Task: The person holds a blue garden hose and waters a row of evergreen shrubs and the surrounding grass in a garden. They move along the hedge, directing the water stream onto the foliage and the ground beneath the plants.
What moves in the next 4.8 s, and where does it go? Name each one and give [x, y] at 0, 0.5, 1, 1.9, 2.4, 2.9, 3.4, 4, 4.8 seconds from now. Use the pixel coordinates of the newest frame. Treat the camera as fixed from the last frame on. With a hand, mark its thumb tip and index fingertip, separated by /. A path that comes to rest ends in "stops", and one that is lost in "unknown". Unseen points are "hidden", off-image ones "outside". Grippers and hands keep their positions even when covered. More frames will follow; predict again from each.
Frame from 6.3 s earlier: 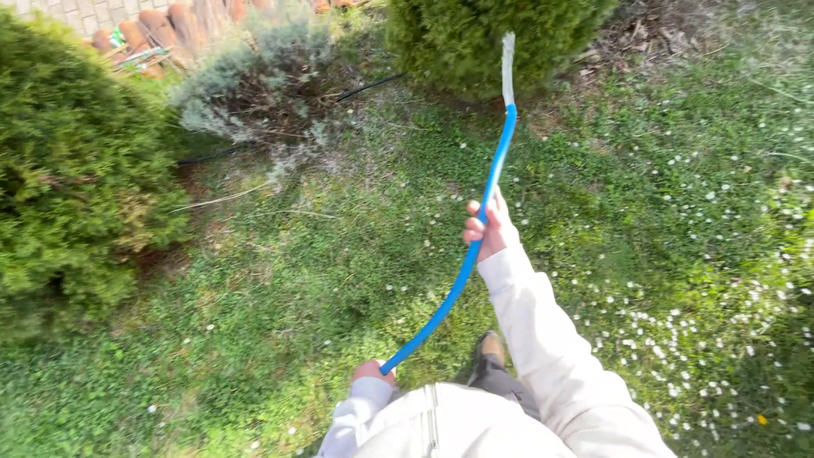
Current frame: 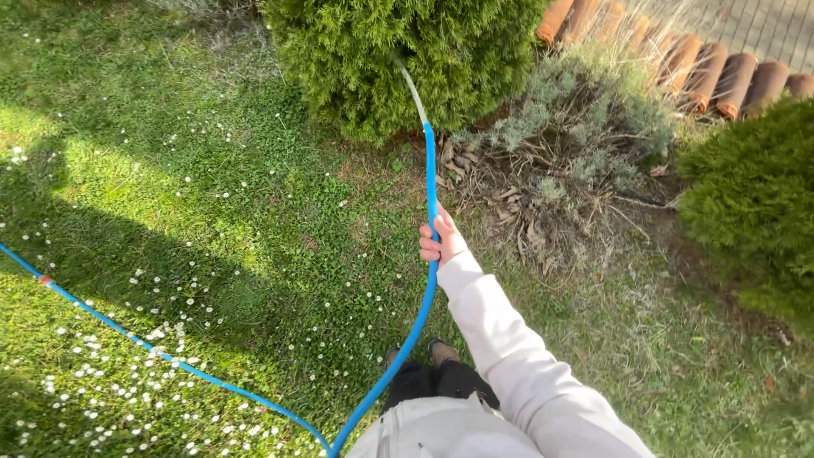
blue garden hose: [427, 303] [431, 298] [442, 289] [444, 267] stops
right hand: [437, 217]/[435, 202] [441, 214]/[439, 198] [453, 203]/[448, 188] [445, 202]/[446, 187] [439, 208]/[439, 186] stops

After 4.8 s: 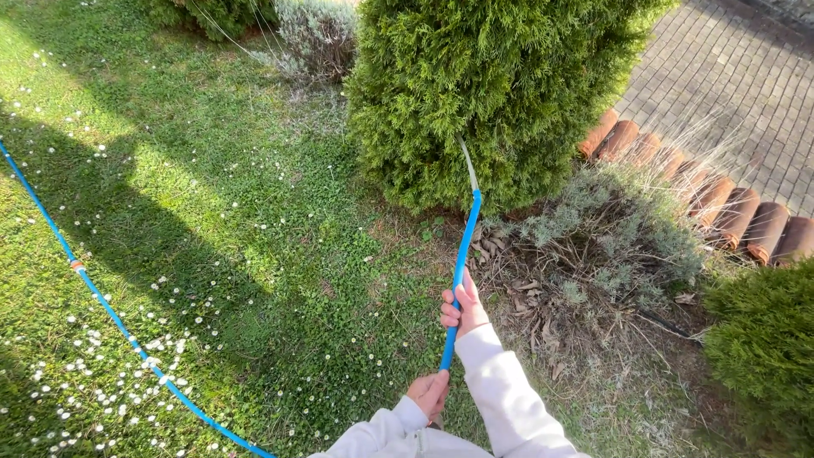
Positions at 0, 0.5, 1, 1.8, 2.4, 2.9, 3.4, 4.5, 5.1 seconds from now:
blue garden hose: [450, 341] [451, 346] [453, 352] [452, 354] [452, 355] [454, 357] [455, 357] [465, 358] [455, 352]
left hand: [447, 372]/[440, 397] [447, 377]/[441, 402] [447, 379]/[443, 412] stops
right hand: [458, 286]/[464, 265] [460, 289]/[465, 269] [461, 292]/[468, 274] [460, 295]/[467, 276] [461, 296]/[468, 277] [463, 297]/[470, 278] [465, 297]/[473, 279] [482, 300]/[490, 284] [463, 294]/[470, 274]

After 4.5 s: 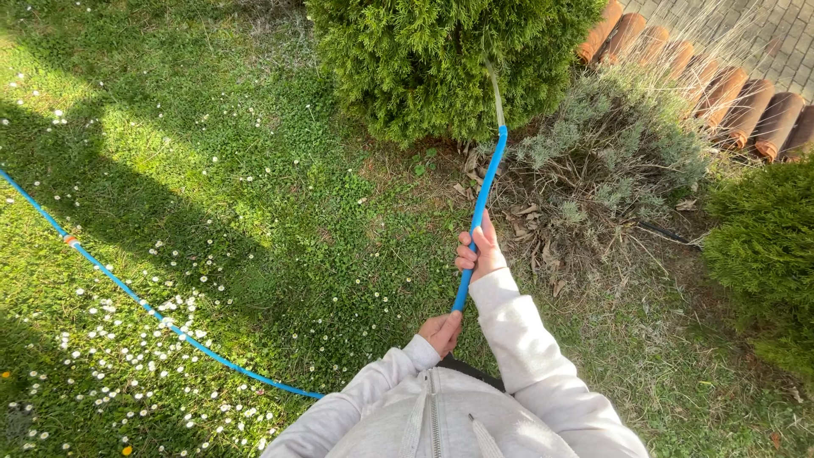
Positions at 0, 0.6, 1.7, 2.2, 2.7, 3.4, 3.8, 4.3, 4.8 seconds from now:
right hand: [477, 225]/[484, 208] [457, 221]/[463, 200] [453, 222]/[458, 199] [453, 222]/[458, 199] [454, 222]/[459, 200] [457, 223]/[462, 201] stops

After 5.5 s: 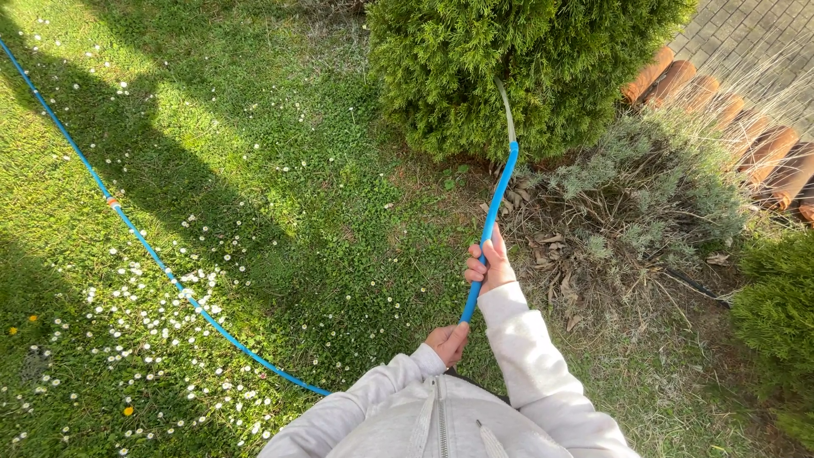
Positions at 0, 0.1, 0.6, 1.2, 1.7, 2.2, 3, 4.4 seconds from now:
blue garden hose: [473, 295] [473, 295] [474, 296] [472, 297] [471, 297] [469, 298] [469, 298] [500, 315]
left hand: [467, 321]/[461, 352] [467, 321]/[461, 353] [467, 322]/[461, 353] [466, 322]/[459, 355] [464, 323]/[457, 356] [463, 324]/[458, 356] [463, 325]/[459, 356] [487, 338]/[472, 366]
right hand: [487, 238]/[495, 221] [487, 238]/[495, 221] [486, 239]/[495, 221] [482, 240]/[490, 222] [480, 240]/[487, 222] [479, 242]/[486, 223] [479, 242]/[487, 223] [529, 264]/[542, 250]

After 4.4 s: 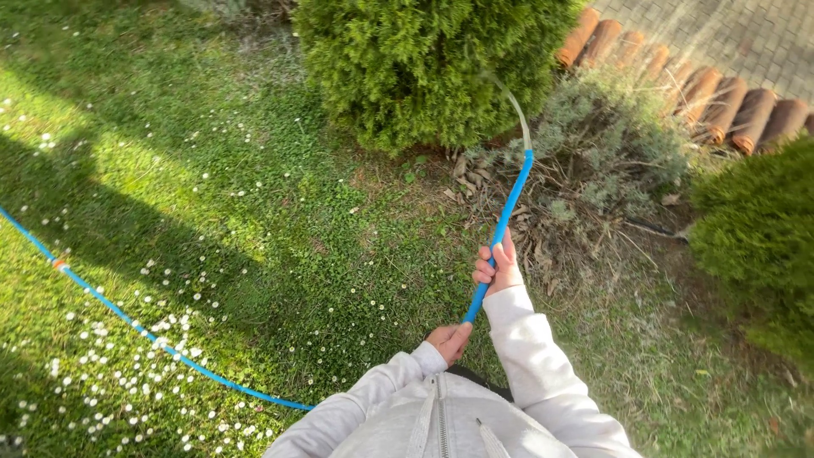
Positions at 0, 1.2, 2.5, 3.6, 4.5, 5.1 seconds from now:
blue garden hose: [478, 296] [492, 355] stops
left hand: [470, 321]/[462, 351] [419, 398]/[415, 390] [415, 395]/[416, 392] stops
right hand: [497, 241]/[506, 226] [547, 302]/[559, 293] [546, 300]/[555, 287] stops

